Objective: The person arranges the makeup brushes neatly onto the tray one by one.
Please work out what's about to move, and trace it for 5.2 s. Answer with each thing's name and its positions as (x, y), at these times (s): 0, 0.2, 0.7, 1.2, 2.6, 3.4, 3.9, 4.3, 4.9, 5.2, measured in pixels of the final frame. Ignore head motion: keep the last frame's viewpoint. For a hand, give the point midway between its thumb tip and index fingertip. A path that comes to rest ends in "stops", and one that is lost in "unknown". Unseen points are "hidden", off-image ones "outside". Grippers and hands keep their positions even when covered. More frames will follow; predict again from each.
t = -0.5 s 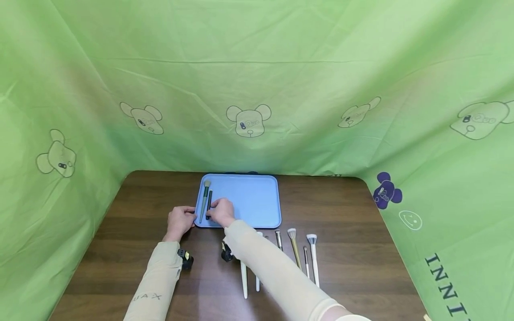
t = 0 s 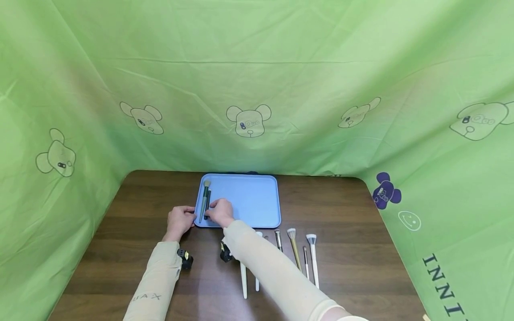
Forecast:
right hand: (211, 211) (211, 211) (211, 211) (214, 206) (260, 179) (311, 194) (330, 218) (332, 238) (324, 257) (321, 260)

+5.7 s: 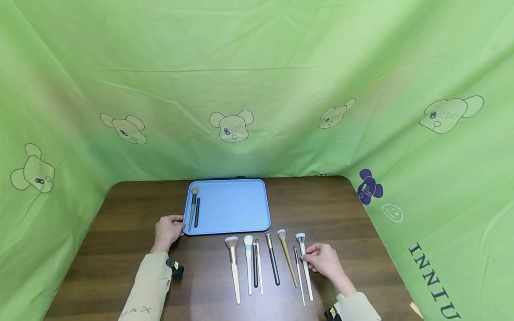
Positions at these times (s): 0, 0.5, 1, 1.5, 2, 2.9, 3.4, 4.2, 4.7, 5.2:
white flat-top makeup brush: (306, 265) (305, 264) (305, 265) (307, 266) (306, 261) (297, 242) (292, 232) (284, 225) (278, 222) (271, 219)
right hand: (310, 259) (309, 258) (309, 258) (310, 258) (310, 253) (302, 234) (297, 226) (290, 219) (283, 216) (277, 214)

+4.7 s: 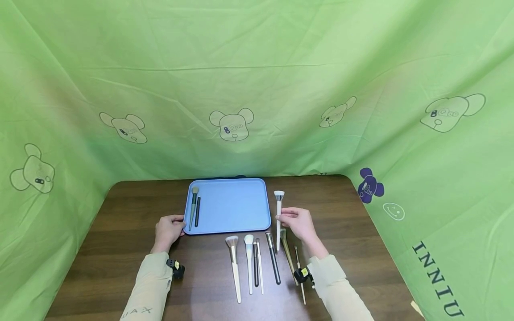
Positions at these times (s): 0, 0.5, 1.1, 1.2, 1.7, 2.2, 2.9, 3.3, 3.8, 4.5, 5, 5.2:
white flat-top makeup brush: (279, 221) (272, 218) (264, 215) (262, 215) (248, 214) (241, 213) (231, 201) (224, 197) (210, 197) (204, 201) (207, 205) (207, 206)
right hand: (284, 215) (278, 213) (269, 209) (267, 209) (254, 209) (247, 208) (236, 197) (229, 194) (215, 193) (208, 197) (211, 202) (211, 203)

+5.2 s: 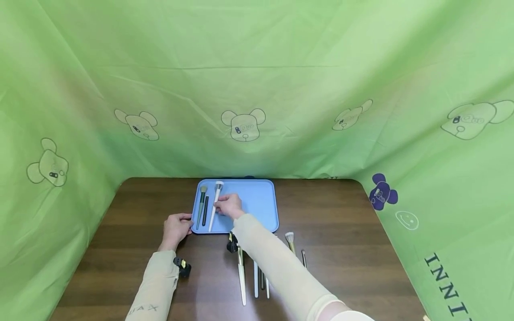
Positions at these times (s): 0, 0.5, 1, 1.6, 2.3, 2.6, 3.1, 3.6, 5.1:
right hand: (219, 203) (217, 205) (216, 207) (214, 211) (223, 200) (231, 192) (245, 184) (267, 184) (310, 208)

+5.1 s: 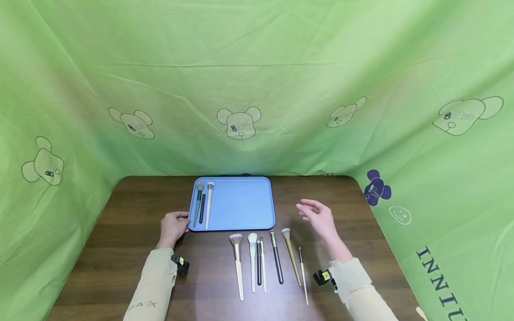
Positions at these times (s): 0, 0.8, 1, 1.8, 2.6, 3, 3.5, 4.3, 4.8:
thin pale pink brush with small brown tip: (304, 275) (304, 275) (304, 275) (304, 275) (306, 267) (305, 260) (304, 256) (289, 238) (277, 229)
right hand: (306, 205) (313, 262) (310, 266) (309, 268) (307, 261) (306, 254) (306, 250) (291, 234) (280, 225)

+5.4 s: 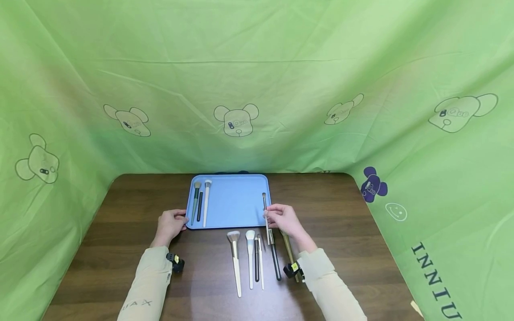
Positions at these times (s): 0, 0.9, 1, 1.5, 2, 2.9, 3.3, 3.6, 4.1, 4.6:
thin pale pink brush with small brown tip: (267, 218) (248, 207) (245, 206) (236, 202) (225, 200) (213, 203) stops
right hand: (270, 214) (252, 202) (250, 201) (241, 196) (229, 194) (216, 198) (216, 201) (217, 204) stops

